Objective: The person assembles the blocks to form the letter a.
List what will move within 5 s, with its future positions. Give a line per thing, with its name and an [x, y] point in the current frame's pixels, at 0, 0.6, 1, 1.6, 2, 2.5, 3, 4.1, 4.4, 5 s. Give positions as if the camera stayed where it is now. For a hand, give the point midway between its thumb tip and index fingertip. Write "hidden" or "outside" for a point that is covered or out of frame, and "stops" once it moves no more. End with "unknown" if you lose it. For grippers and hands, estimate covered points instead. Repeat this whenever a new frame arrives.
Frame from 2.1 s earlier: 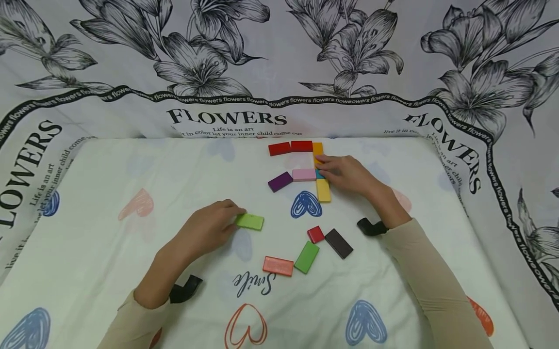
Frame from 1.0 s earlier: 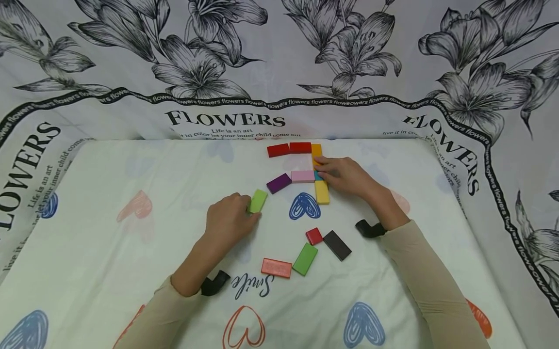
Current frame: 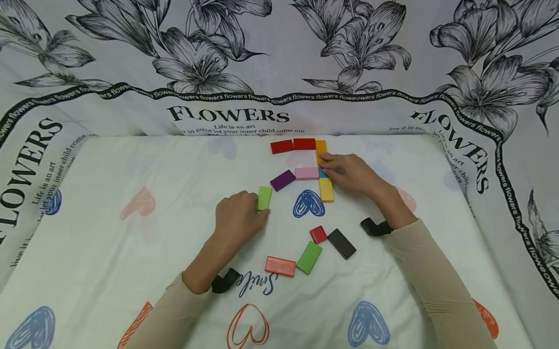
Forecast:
light green block: [264, 199] [274, 201] [277, 203] [279, 201] stops
orange block: [280, 266] [280, 266] [280, 266] [280, 266] [280, 266] [280, 266] [281, 265] [281, 252] [288, 231] [297, 223]
left hand: [256, 212] [264, 214] [268, 206] [268, 205] [269, 204] [270, 217] [274, 261] [268, 251] [278, 232] [289, 224]

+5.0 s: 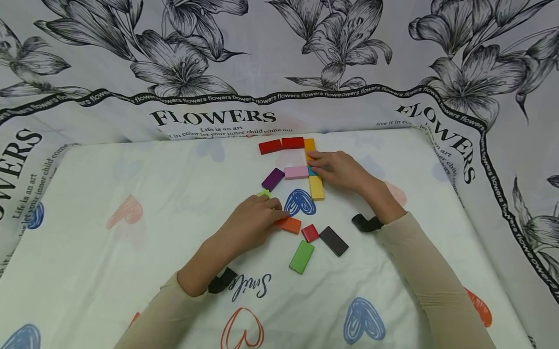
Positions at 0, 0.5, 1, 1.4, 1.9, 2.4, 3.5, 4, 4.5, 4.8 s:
light green block: [265, 196] [265, 196] [265, 196] [265, 196] [265, 196] [265, 196] [259, 208] stops
left hand: [279, 224] [275, 224] [276, 223] [276, 223] [277, 223] [269, 210] [270, 216] stops

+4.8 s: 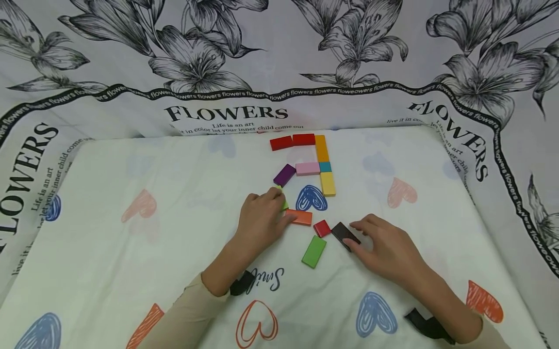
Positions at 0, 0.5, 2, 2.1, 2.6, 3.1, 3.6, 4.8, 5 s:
dark brown block: [346, 237] [346, 235] [350, 208] [349, 208] [351, 210] [345, 209] stops
small red square block: [322, 229] [322, 229] [322, 229] [322, 229] [322, 229] [322, 229] [320, 230] [324, 210] [327, 206]
right hand: [343, 237] [344, 244] [352, 214] [351, 214] [352, 215] [332, 220] [313, 236] [320, 215] [323, 211]

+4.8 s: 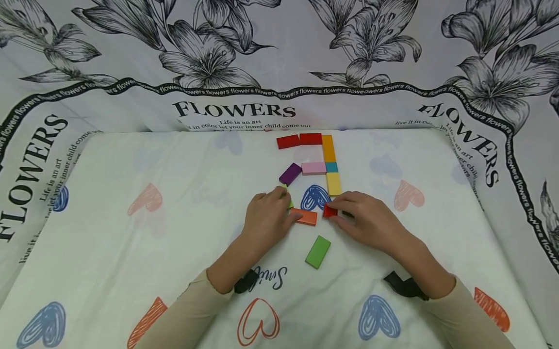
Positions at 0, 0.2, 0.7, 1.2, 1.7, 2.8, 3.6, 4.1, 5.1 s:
green block: [318, 252] [318, 252] [318, 252] [318, 252] [318, 252] [318, 252] [317, 253] [317, 252] [325, 227]
right hand: [325, 215] [329, 211] [331, 208] [332, 208] [333, 207] [335, 208] [317, 247] [319, 253] [326, 229]

